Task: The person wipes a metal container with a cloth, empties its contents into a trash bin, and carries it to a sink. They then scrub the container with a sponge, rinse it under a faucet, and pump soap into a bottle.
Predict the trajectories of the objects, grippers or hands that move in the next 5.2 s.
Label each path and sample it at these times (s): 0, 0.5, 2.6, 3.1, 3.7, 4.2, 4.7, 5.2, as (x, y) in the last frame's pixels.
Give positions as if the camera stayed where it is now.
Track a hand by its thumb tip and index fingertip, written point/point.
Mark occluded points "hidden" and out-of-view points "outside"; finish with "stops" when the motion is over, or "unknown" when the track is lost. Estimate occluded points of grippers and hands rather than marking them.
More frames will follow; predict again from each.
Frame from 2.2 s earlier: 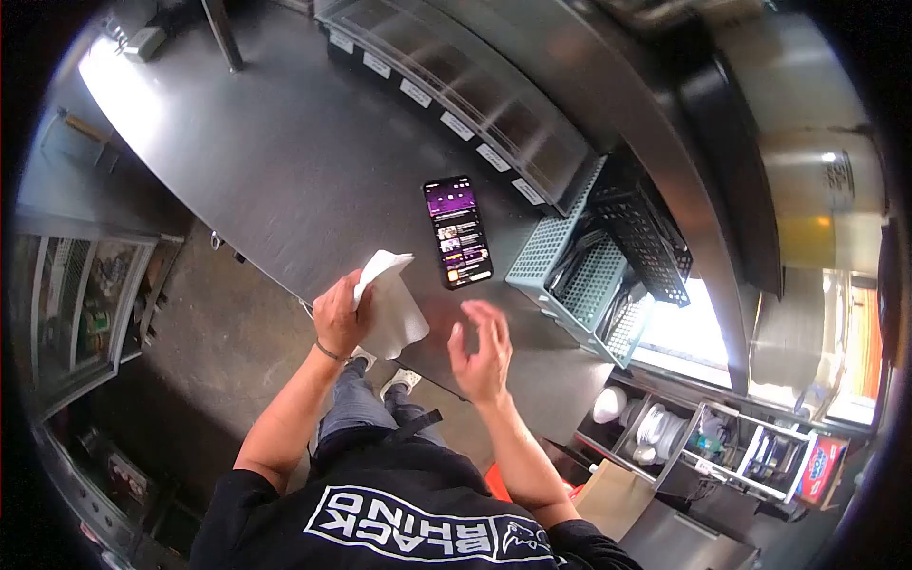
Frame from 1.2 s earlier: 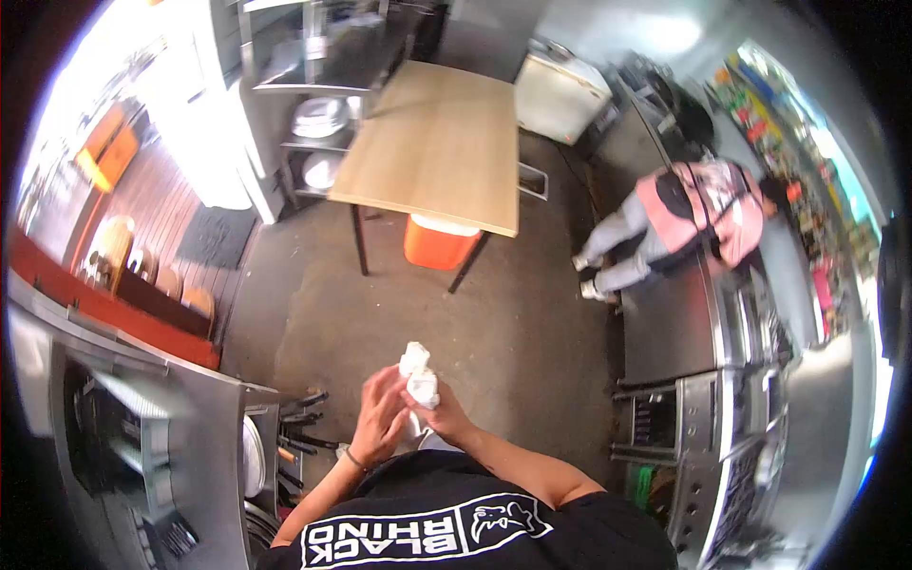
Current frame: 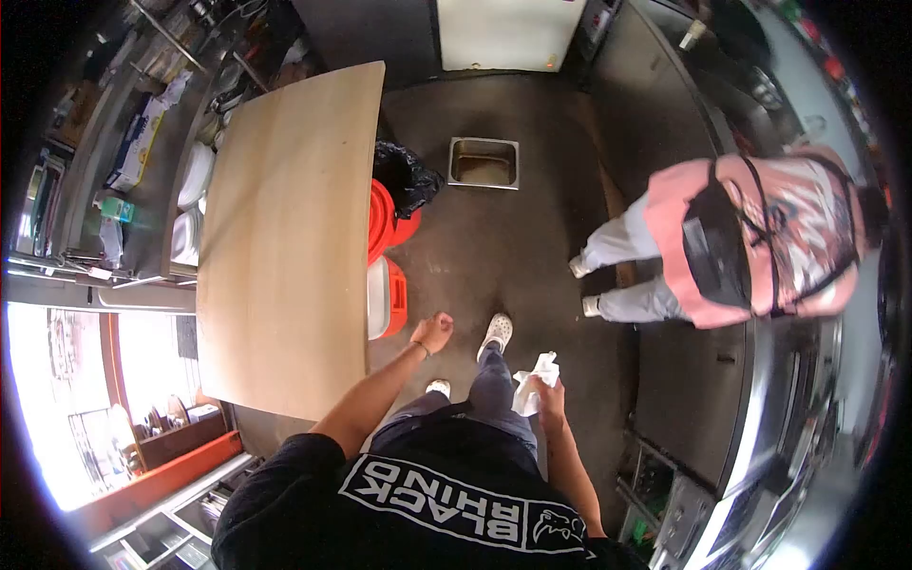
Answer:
white paper towel: (536, 383) (544, 271) (558, 182) (548, 169) (498, 174) (495, 153) (481, 158) (479, 170)
rectangular steel pan: (483, 162) (483, 162) (496, 137) (471, 120) (433, 128) (418, 148) (416, 131) (424, 142)
trash bin with black liner: (402, 182) (402, 182) (382, 179) (389, 188) (399, 186) stops
left hand: (451, 327)/(447, 321) (407, 233)/(401, 232) (421, 189)/(410, 186) (430, 212)/(427, 208) (424, 180)/(434, 189) (409, 177)/(411, 183) (404, 162)/(407, 169) (404, 158)/(406, 162)
right hand: (534, 378)/(537, 371) (539, 264)/(543, 262) (554, 173)/(554, 177) (545, 157)/(550, 158) (489, 169)/(494, 173) (489, 159)/(487, 151) (473, 154)/(470, 164) (470, 172)/(468, 170)

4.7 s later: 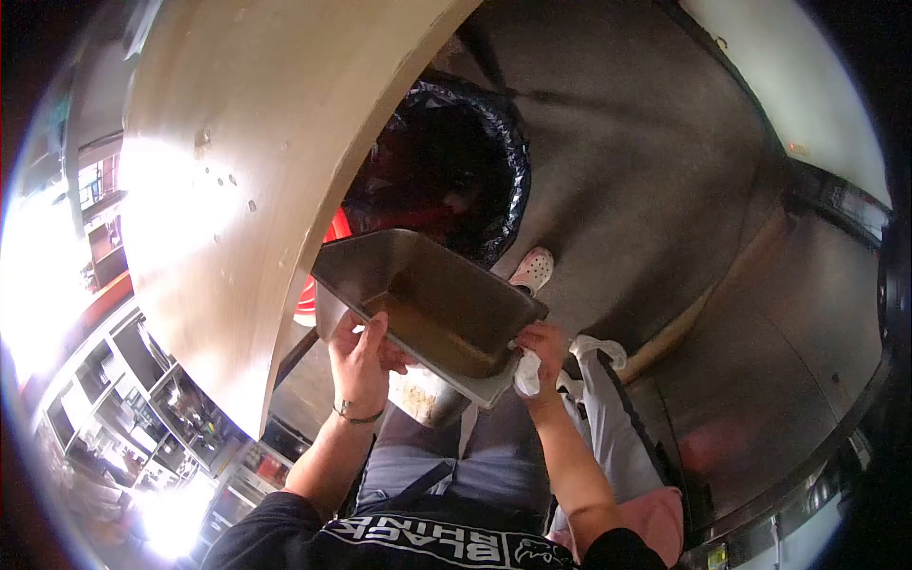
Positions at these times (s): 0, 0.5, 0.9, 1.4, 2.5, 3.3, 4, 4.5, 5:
white paper towel: (527, 375) (518, 359) (519, 360) (518, 358) (512, 353) stops
rectangular steel pan: (425, 319) (435, 301) (446, 297) (451, 296) (447, 287) (444, 284) stops
left hand: (376, 314)/(383, 315) (399, 273)/(402, 274) (411, 262)/(410, 271) (418, 257)/(413, 269) (415, 248)/(411, 256) stops
right hand: (528, 355)/(516, 340) (507, 342)/(512, 330) (511, 340)/(518, 334) (513, 340)/(519, 334) (501, 333)/(510, 324) stops

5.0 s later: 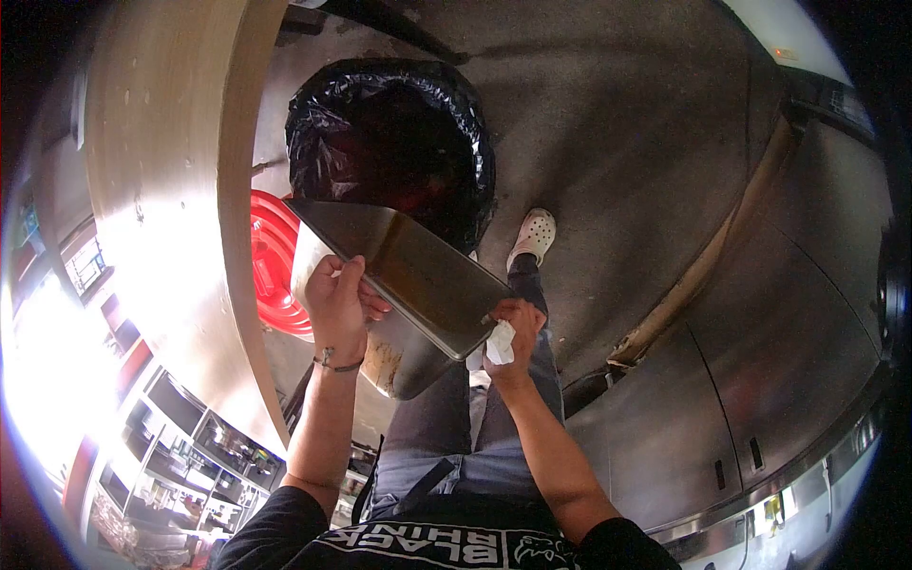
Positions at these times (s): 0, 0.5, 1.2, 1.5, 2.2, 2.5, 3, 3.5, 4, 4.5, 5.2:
white paper towel: (500, 343) (500, 343) (505, 364) (526, 338) (423, 292) (409, 244) (374, 252) (392, 165) (424, 147) hidden hidden
rectangular steel pan: (405, 286) (404, 287) (393, 290) (392, 279) (382, 284) (374, 288) (373, 286) (371, 281) (377, 281) (381, 286) (593, 266)
round red bin lid: (275, 265) (275, 265) (275, 265) (275, 265) (275, 265) (275, 265) (275, 265) (275, 265) (275, 265) (301, 273) (321, 280)
right hand: (489, 325)/(496, 314) (488, 324)/(496, 315) (491, 368)/(494, 336) (503, 339)/(519, 306) (431, 290)/(423, 259) (388, 256)/(377, 244) (386, 267)/(374, 257) (399, 200)/(398, 186) (441, 167)/(436, 145) (519, 307)/(527, 313) (635, 370)/(653, 351)

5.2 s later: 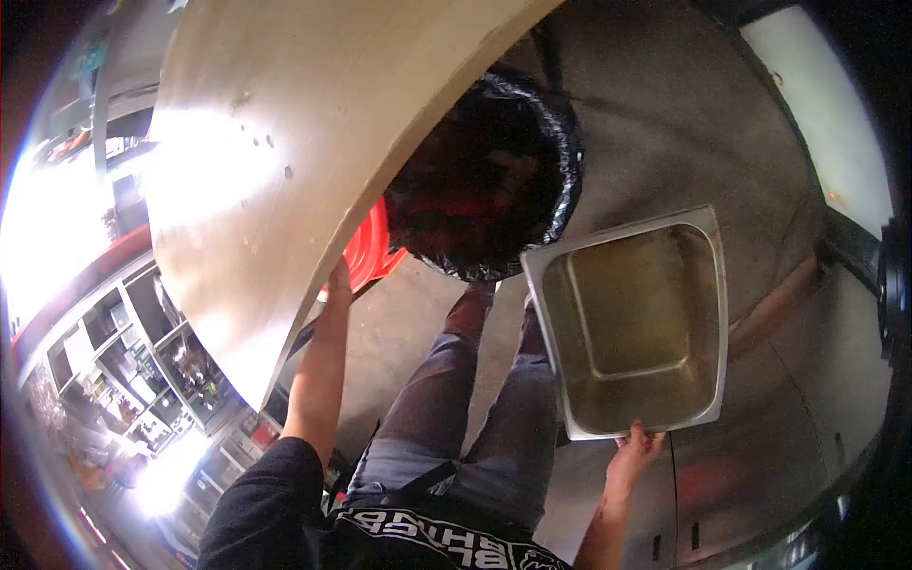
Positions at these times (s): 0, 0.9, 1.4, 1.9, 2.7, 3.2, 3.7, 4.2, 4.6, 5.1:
rectangular steel pan: (628, 325) (643, 368) (667, 377) (722, 414) outside outside outside outside outside outside
round red bin lid: (365, 245) (365, 237) (471, 181) (513, 178) (513, 178) (513, 178) (513, 178) hidden hidden hidden
left hand: (329, 237)/(310, 234) (326, 234)/(305, 231) (455, 200)/(429, 190) (446, 297)/(423, 262) (495, 307)/(494, 297) (629, 445)/(628, 435) (630, 450)/(624, 451) (717, 459)/(712, 457) (724, 454)/(721, 453) (702, 484)/(702, 473)
right hand: (636, 422)/(653, 411) (628, 444)/(644, 432) (635, 447)/(648, 438) (663, 471)/(669, 466) outside outside outside outside outside outside

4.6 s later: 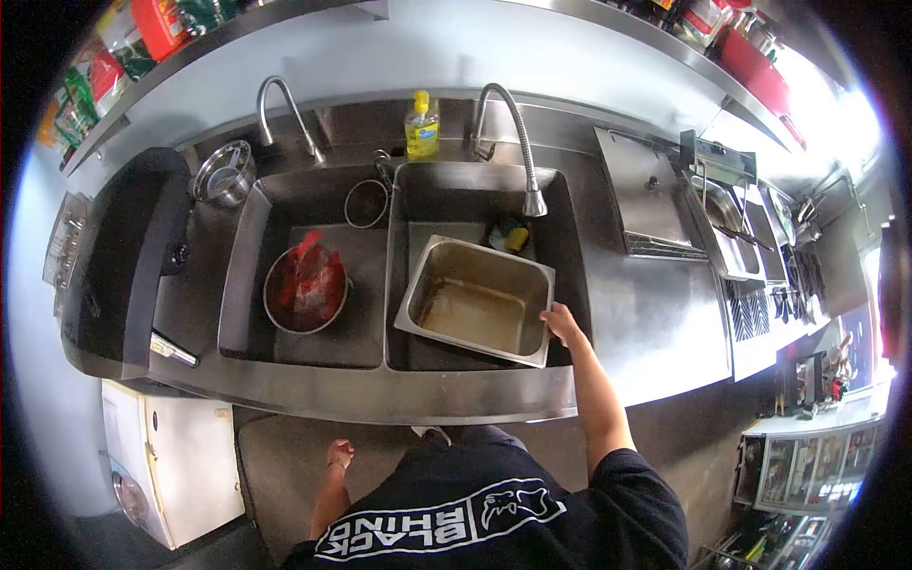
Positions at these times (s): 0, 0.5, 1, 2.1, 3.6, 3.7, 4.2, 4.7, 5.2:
rectangular steel pan: (477, 301) (466, 255) (471, 308) (477, 323) stops
left hand: (347, 443)/(349, 441) (364, 459)/(364, 458) (367, 455)/(370, 455) (364, 458)/(366, 459) (531, 221)/(527, 222) (534, 223)/(530, 225) (527, 226)/(523, 224) (529, 228)/(525, 223) (524, 223)/(518, 218)
right hand: (540, 315)/(539, 313) (533, 257)/(535, 254) (527, 301)/(528, 289) (477, 172)/(474, 161) (515, 240)/(518, 239) (517, 240)/(519, 239) (528, 235)/(526, 236) stops

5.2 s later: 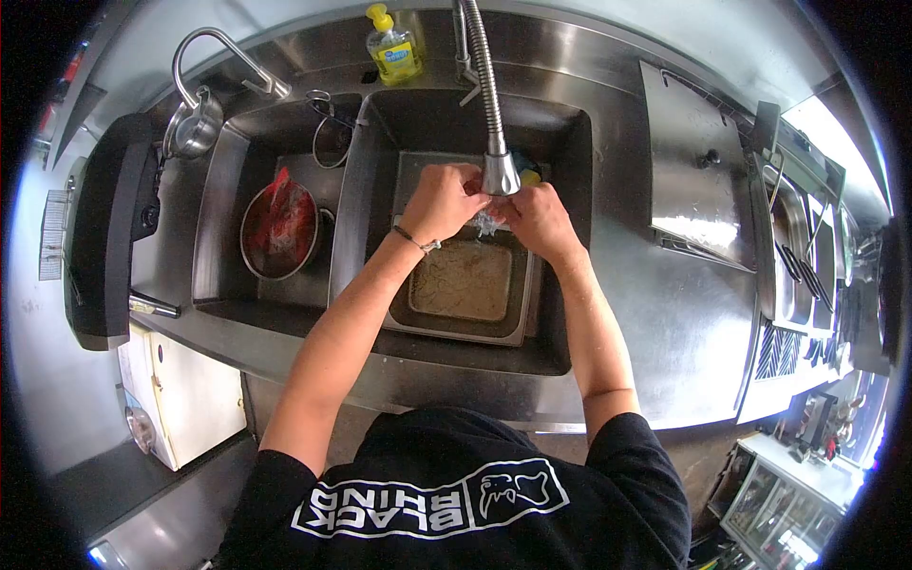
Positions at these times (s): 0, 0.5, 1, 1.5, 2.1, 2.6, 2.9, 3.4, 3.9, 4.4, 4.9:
rectangular steel pan: (459, 282) (459, 282) (459, 282) (459, 282) (459, 282) (459, 282) (459, 282) (459, 282) (459, 282) (457, 281) (460, 261)
steel wool scourer: hidden hidden hidden hidden hidden (315, 176) (390, 244) (407, 258) (440, 259) (492, 243) (496, 261)
blue-grey scouring pad: (523, 162) hidden hidden hidden hidden hidden hidden (507, 149) (452, 239) (497, 223) (492, 237)
left hand: (490, 197)/(483, 187) (471, 189)/(470, 167) (390, 289)/(374, 273) (328, 158)/(325, 151) (345, 147)/(342, 142) (318, 182)/(300, 173) (392, 252)/(374, 247) (409, 263)/(391, 258) (438, 269)/(425, 242) (395, 293)/(382, 284) (391, 255)/(386, 245)
right hand: (498, 211)/(498, 204) (531, 188)/(525, 179) (507, 179)/(515, 173) (513, 185)/(513, 166) (506, 176)/(511, 160) (514, 178)/(521, 167) (509, 179)/(513, 167) (508, 152)/(512, 143) (449, 244)/(444, 224) (484, 215)/(500, 216) (488, 257)/(497, 242)

